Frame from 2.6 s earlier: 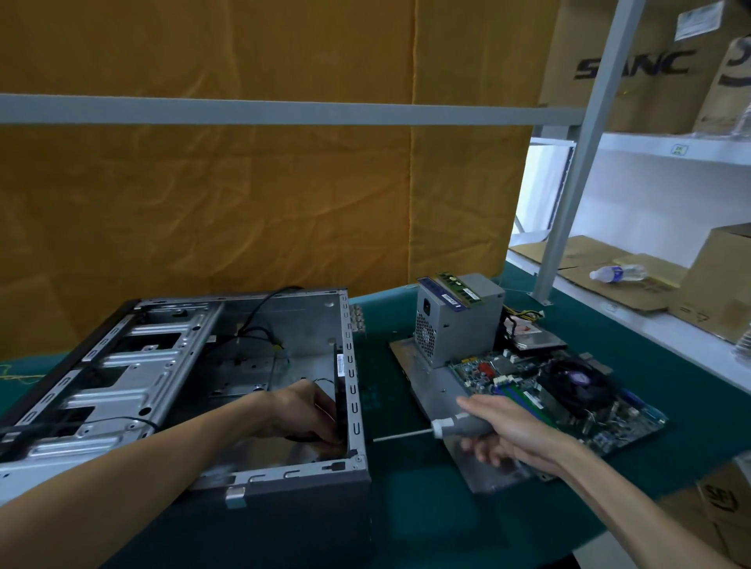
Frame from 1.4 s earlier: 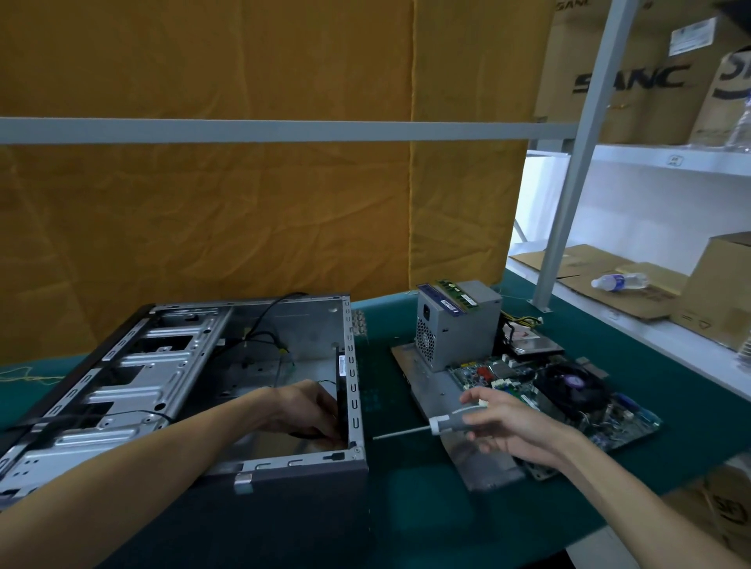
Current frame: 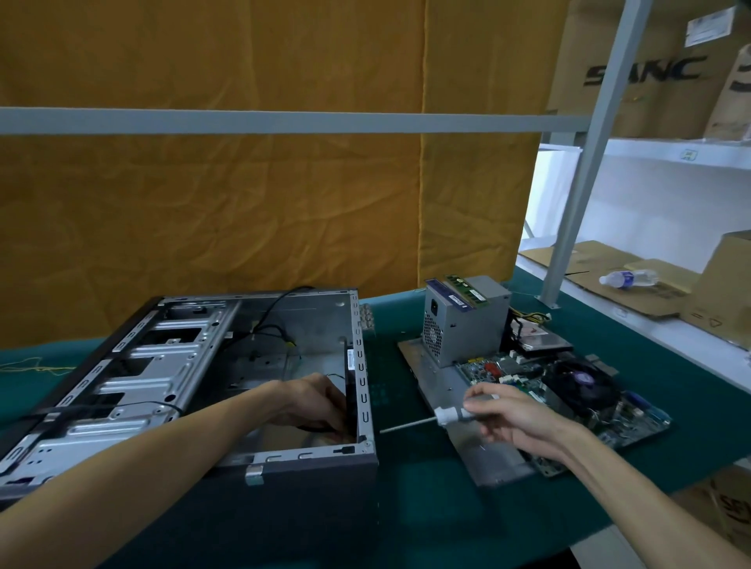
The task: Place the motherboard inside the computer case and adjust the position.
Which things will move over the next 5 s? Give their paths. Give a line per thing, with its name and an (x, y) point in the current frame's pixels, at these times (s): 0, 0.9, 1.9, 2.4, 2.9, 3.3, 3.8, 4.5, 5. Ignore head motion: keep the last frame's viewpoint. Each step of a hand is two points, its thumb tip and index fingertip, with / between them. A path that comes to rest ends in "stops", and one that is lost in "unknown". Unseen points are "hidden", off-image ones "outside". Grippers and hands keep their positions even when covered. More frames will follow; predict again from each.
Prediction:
right hand: (459, 405)/(464, 406) (457, 413)/(463, 413) (452, 401)/(457, 415) (453, 403)/(461, 420) (461, 421)/(463, 411) (452, 404)/(461, 417) (447, 402)/(451, 414) (463, 429)/(461, 415) (452, 397)/(455, 411)

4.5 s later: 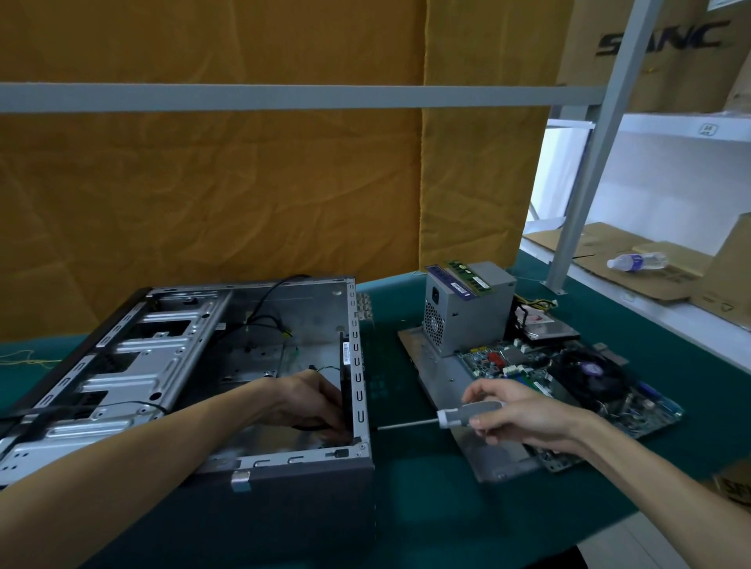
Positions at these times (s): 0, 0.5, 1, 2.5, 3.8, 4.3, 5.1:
open metal computer case: (203, 397) (203, 397) (203, 397) (203, 397) (221, 396) (222, 390) (222, 387)
grey and white screwdriver: (447, 418) (444, 411) (446, 413) (444, 415) (346, 305) (461, 370) (476, 399)
left hand: (347, 433)/(351, 429) (343, 433)/(351, 429) (341, 434)/(347, 431) (340, 431)/(347, 428) (319, 417)/(326, 359) (369, 346)/(340, 357) (371, 350)/(344, 359)
right hand: (465, 425)/(463, 409) (453, 391)/(457, 405) (457, 406)/(462, 411) (454, 414)/(461, 424) (347, 315)/(348, 322) (461, 382)/(468, 382) (469, 396)/(483, 394)

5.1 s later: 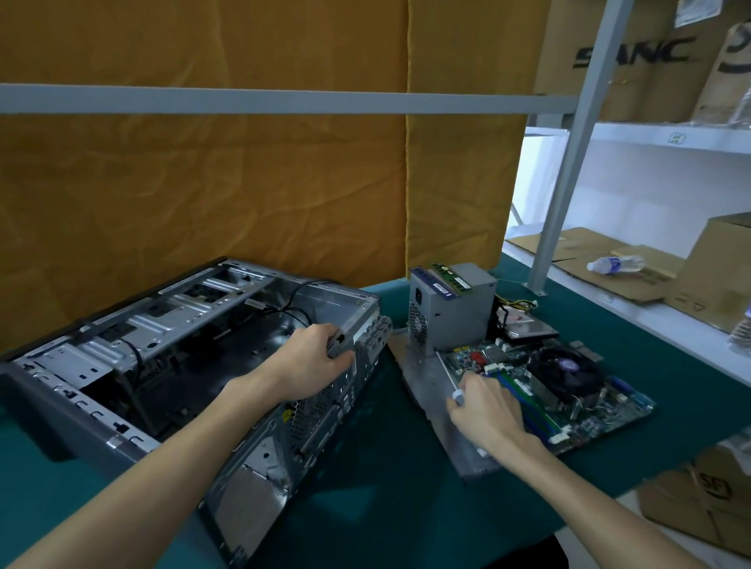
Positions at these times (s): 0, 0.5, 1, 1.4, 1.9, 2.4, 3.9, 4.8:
open metal computer case: (205, 387) (203, 386) (206, 389) (202, 403) (217, 417) (187, 455) stops
grey and white screwdriver: (458, 395) (465, 442) stops
left hand: (354, 348)/(328, 357) (347, 352)/(331, 359) (334, 368)/(319, 348) (321, 394)/(307, 380) (318, 447)/(320, 395) (231, 522)/(212, 515) (275, 516)/(267, 469) (277, 509)/(264, 472)
right hand: (452, 394)/(465, 391) (435, 376)/(440, 375) (409, 346)/(410, 351) (334, 313)/(339, 321) (357, 347)/(359, 355) (320, 510)/(302, 510) (287, 511)/(281, 509) (290, 505)/(278, 505)

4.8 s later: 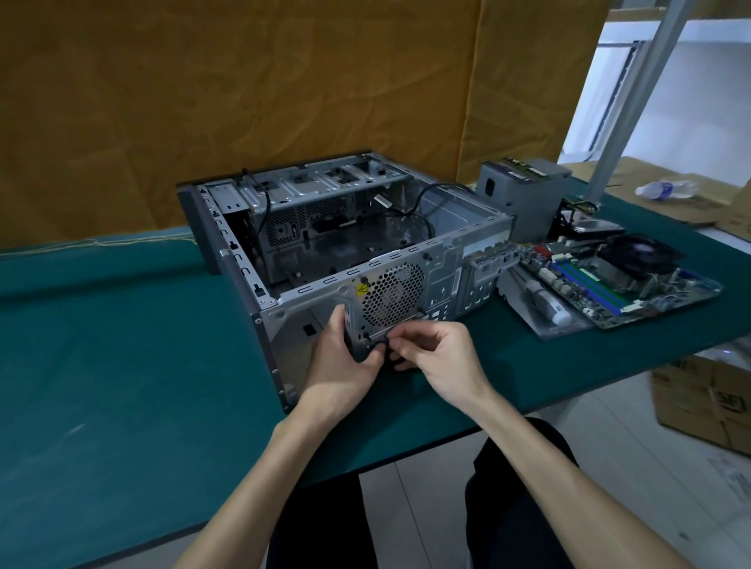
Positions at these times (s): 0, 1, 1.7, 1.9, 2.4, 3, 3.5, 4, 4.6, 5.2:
grey and white screwdriver: (546, 299) (546, 299) (546, 299) (546, 299) (546, 299) (531, 289) (505, 334) (463, 373) (453, 376) (441, 376)
left hand: (383, 345)/(374, 310) (387, 346)/(375, 310) (382, 345)/(370, 307) (376, 348)/(373, 305) (372, 333)/(372, 288) (388, 321)/(369, 284) (389, 325)/(369, 283) (390, 327)/(369, 288) (389, 325)/(368, 288) (386, 322)/(368, 294)
right hand: (393, 343)/(387, 338) (394, 342)/(386, 339) (393, 341)/(393, 341) (388, 344)/(388, 342) (387, 320)/(381, 332) (523, 299)/(558, 288) (503, 344)/(510, 355) (459, 378)/(476, 387) (444, 384)/(465, 384) (431, 383)/(448, 388)

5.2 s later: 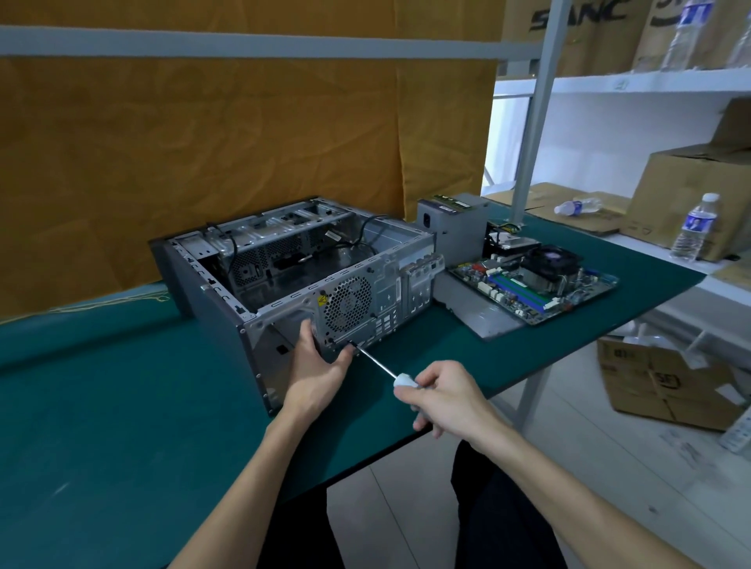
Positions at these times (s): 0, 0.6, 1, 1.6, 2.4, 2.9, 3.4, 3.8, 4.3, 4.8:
right hand: (395, 388)/(411, 392) (394, 383)/(404, 391) (392, 386)/(409, 381) (396, 374)/(404, 389) (398, 385)/(416, 386) (396, 374)/(406, 382) (399, 372)/(412, 386) (396, 370)/(405, 389) (388, 386)/(413, 383) (401, 389)/(402, 394)

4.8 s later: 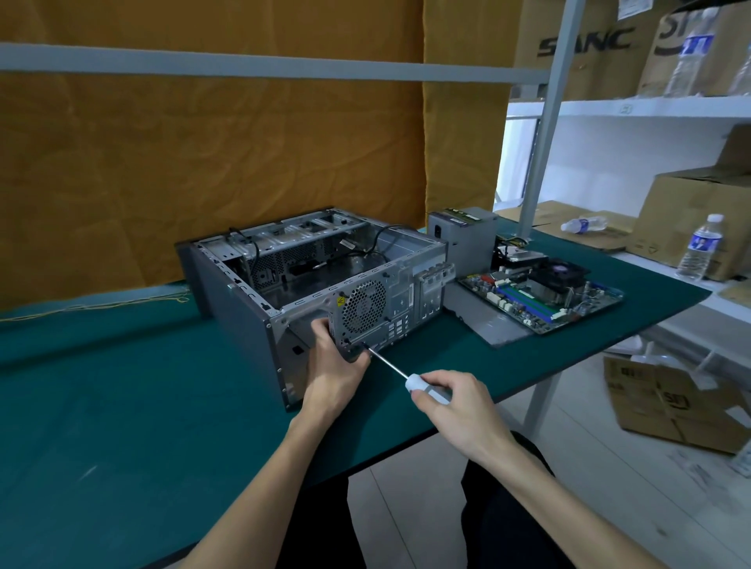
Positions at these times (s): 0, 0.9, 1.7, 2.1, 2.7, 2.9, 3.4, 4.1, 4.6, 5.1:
grey and white screwdriver: (415, 384) (414, 381) (412, 375) (413, 376) (417, 386) (415, 374) (414, 383) (411, 374) (408, 378) (443, 385)
left hand: (370, 350)/(338, 325) (371, 348)/(339, 323) (366, 347)/(341, 325) (367, 348)/(342, 325) (365, 345)/(340, 326) (364, 344)/(340, 326) (367, 348)/(342, 328) (366, 347)/(340, 328) (365, 345)/(340, 329) (357, 370)/(334, 339)
right hand: (413, 388)/(414, 393) (411, 381)/(415, 383) (403, 385)/(420, 381) (405, 386)/(420, 388) (402, 370)/(405, 402) (406, 380)/(429, 382) (396, 369)/(411, 392) (400, 372)/(428, 392) (402, 358)/(411, 390) (419, 371)/(425, 391)

